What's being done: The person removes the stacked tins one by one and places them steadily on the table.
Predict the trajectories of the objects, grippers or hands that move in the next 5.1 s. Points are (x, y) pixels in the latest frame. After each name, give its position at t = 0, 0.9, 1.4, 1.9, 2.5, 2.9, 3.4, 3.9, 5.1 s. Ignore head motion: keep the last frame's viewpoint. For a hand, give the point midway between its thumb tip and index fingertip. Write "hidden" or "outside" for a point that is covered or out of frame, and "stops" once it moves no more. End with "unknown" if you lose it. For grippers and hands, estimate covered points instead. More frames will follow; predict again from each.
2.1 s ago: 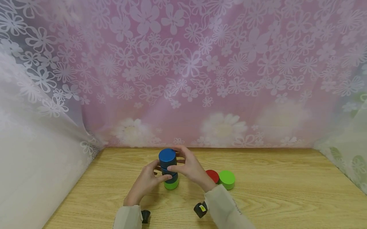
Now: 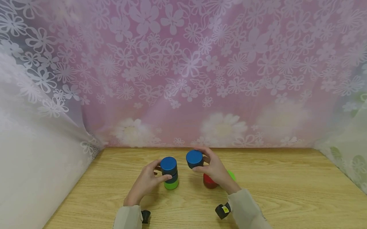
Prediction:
blue round tin: (195, 159) (209, 160) (216, 159) (223, 160) (230, 161) (235, 161) (241, 164) (242, 168) (243, 179)
right hand: (197, 157) (212, 157) (218, 157) (225, 158) (231, 158) (236, 159) (242, 161) (244, 166) (245, 177)

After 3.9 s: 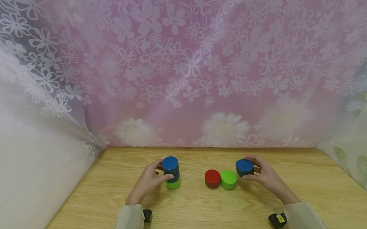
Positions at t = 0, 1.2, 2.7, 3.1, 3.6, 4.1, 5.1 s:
blue round tin: (244, 168) (245, 179) stops
right hand: (246, 166) (246, 177) (237, 159) (229, 157) (219, 157) (210, 158) (197, 160)

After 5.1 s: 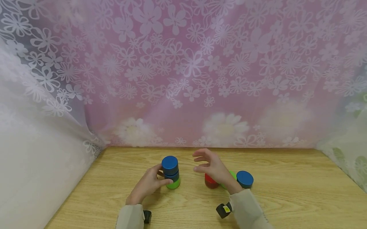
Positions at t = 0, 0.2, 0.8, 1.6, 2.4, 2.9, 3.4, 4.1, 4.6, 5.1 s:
blue round tin: (170, 165) (170, 165) (170, 165) (170, 165) (174, 163) (181, 162) (189, 161) (202, 160) (211, 158) (218, 159)
right hand: (197, 159) (195, 160) (185, 163) (176, 162) (177, 162) (184, 160) (193, 160) (206, 159) (215, 158) (221, 158)

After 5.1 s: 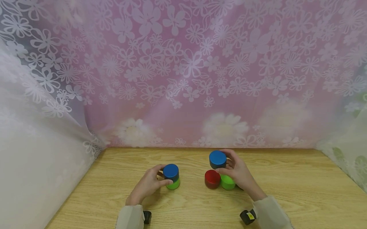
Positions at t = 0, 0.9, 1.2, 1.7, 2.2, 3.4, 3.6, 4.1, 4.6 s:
blue round tin: (218, 160) (230, 161) (235, 161) (242, 162) (247, 164) (258, 169) (259, 170) (261, 173) (261, 179)
right hand: (221, 159) (233, 161) (237, 161) (244, 161) (250, 162) (261, 169) (262, 170) (266, 173) (265, 179)

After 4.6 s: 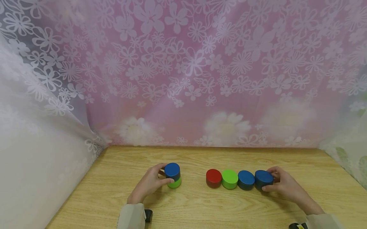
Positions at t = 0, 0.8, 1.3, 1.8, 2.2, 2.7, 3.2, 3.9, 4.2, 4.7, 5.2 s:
left hand: (178, 173) (178, 173) (177, 175) (177, 181) stops
right hand: (267, 178) (266, 177) (255, 164) (240, 158) (227, 158) (214, 160) (203, 164) (191, 168) (187, 169) (182, 170) (179, 170)

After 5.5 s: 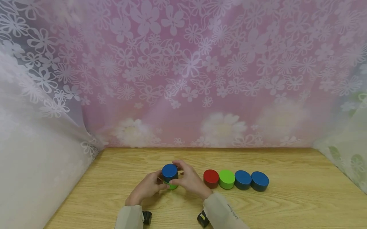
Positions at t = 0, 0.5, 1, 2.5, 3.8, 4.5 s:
blue round tin: (170, 172) (175, 171) (182, 169) (206, 164) (223, 165) (237, 165)
right hand: (175, 171) (178, 169) (186, 168) (208, 162) (225, 163) (239, 163)

